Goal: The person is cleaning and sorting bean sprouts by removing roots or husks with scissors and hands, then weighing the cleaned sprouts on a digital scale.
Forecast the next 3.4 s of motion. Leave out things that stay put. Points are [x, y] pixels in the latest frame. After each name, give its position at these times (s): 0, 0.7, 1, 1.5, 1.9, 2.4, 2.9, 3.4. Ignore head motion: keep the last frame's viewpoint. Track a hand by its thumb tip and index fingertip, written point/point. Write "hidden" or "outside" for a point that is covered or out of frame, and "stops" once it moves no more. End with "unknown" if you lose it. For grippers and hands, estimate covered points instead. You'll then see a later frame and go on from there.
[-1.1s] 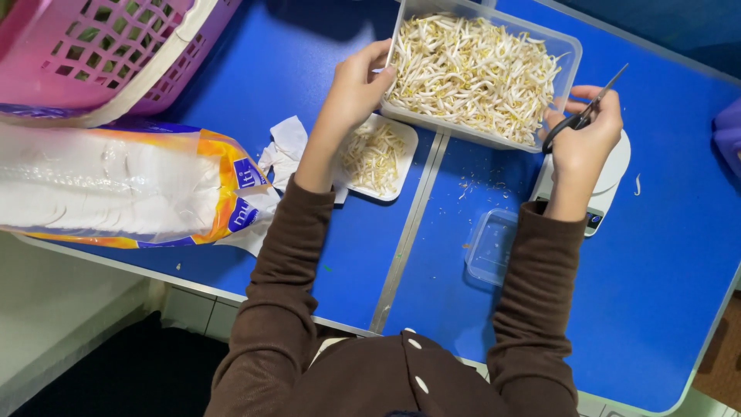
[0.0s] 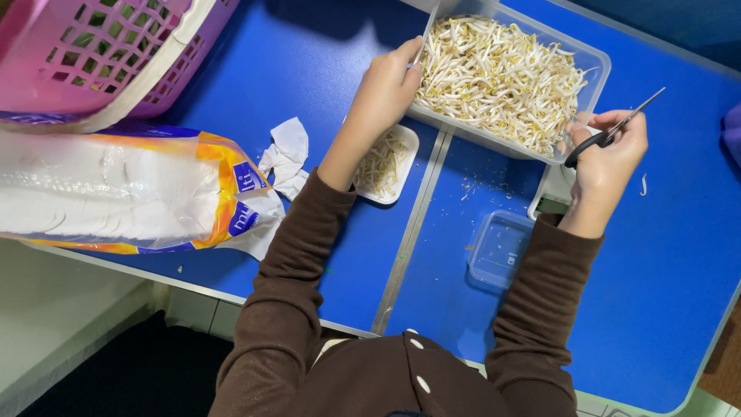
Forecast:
black-handled scissors: [610, 132] [638, 170] [637, 211] [563, 239] [440, 205] [431, 188] [436, 196] [425, 199]
left hand: [410, 66]/[423, 38] [347, 106]/[345, 75] [318, 170]/[315, 144] [327, 156]/[320, 145] [343, 152]/[343, 142] [341, 151]/[346, 140] [339, 154]/[347, 137] [333, 147]/[341, 123]
right hand: [573, 125]/[600, 121] [610, 151]/[628, 145] [614, 188]/[631, 185] [543, 221]/[558, 207] [422, 205]/[430, 180] [413, 188]/[421, 162] [413, 197]/[426, 161] [404, 197]/[414, 166]

